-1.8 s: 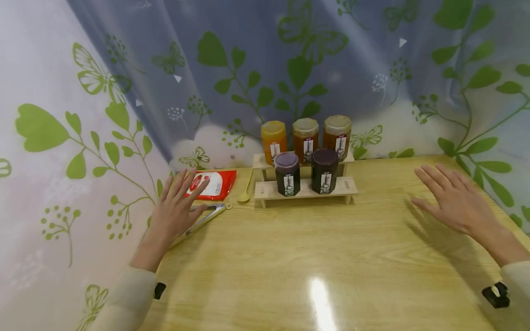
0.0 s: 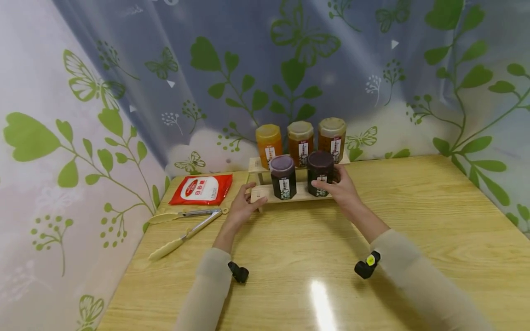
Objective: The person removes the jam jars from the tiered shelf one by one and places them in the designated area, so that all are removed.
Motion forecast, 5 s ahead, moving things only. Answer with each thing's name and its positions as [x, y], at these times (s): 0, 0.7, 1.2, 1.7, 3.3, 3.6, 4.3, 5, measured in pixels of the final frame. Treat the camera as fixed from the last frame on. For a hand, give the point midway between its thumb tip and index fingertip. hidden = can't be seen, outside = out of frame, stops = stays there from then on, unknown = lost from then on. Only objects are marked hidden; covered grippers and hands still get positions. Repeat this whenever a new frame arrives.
dark jam jar with dark purple lid: [320, 174] [322, 176] [337, 179] [369, 174] [423, 164] [423, 164] stops
right hand: [318, 172] [319, 175] [332, 177] [362, 171] [424, 157] unknown

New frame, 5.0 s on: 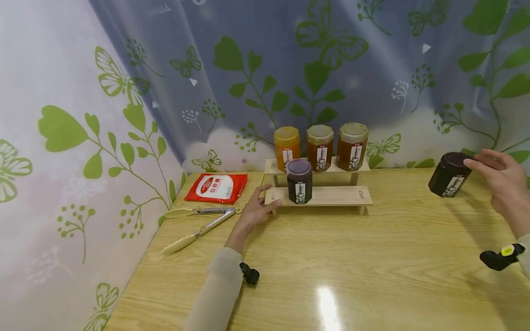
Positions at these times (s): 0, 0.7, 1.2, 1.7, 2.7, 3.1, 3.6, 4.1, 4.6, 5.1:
dark jam jar with light purple lid: [299, 181] [299, 181] [299, 181] [299, 181] [299, 181] [299, 181] [299, 180] [302, 182] [308, 187] [326, 188]
right hand: [463, 153] [415, 168] [377, 177] [351, 180] [312, 181] [302, 181] [297, 180] [299, 182] [304, 185] [322, 185]

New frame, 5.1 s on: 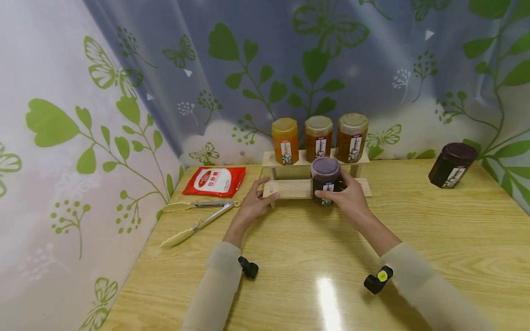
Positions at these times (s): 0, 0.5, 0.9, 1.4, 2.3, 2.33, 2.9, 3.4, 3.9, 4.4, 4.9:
dark jam jar with light purple lid: [325, 181] [359, 175] [386, 167] [405, 165] [410, 170] [410, 170] [405, 167] stops
right hand: [321, 179] [352, 171] [377, 162] [395, 159] [405, 164] [405, 163] [401, 160] [404, 162] [405, 155] [409, 138] [387, 134]

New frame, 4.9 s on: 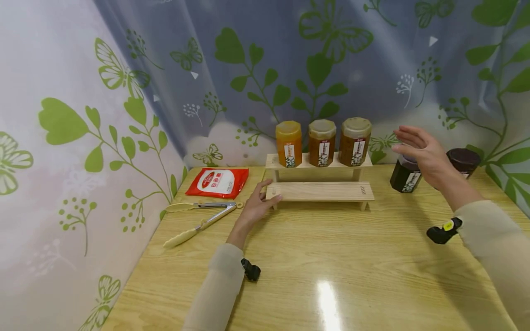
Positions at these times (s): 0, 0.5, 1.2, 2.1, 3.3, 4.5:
large amber jam jar with cream lid: [355, 142] [355, 142] [355, 142] [364, 147] [406, 169] [463, 194]
right hand: [390, 138] [365, 140] [349, 142] [358, 147] [396, 167] [448, 186]

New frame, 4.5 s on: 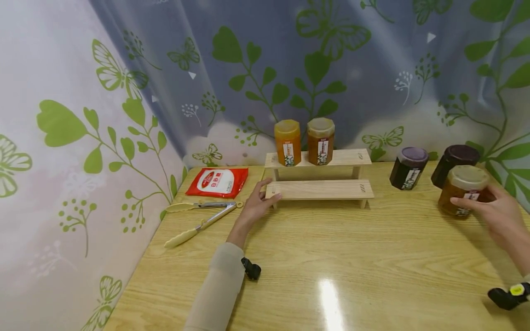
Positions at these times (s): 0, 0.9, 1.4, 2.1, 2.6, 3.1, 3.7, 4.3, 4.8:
right hand: [448, 183] [459, 185] [457, 185] [471, 173] [477, 158] [442, 152] [394, 153] [356, 151] [339, 148]

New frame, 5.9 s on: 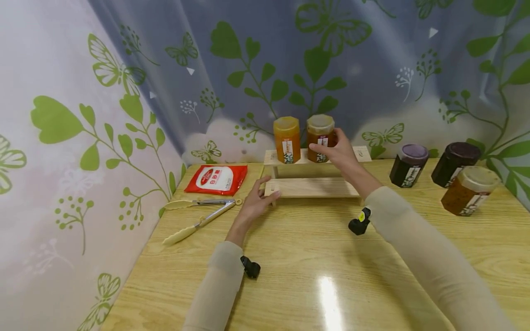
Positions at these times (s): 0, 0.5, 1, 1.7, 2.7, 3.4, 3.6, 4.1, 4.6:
amber jam jar with cream lid: [320, 139] [322, 140] [327, 144] [339, 150] [384, 165] [410, 183] [414, 186] stops
right hand: [316, 139] [318, 140] [322, 144] [333, 148] [376, 161] [400, 176] [406, 179] [408, 179] [411, 178]

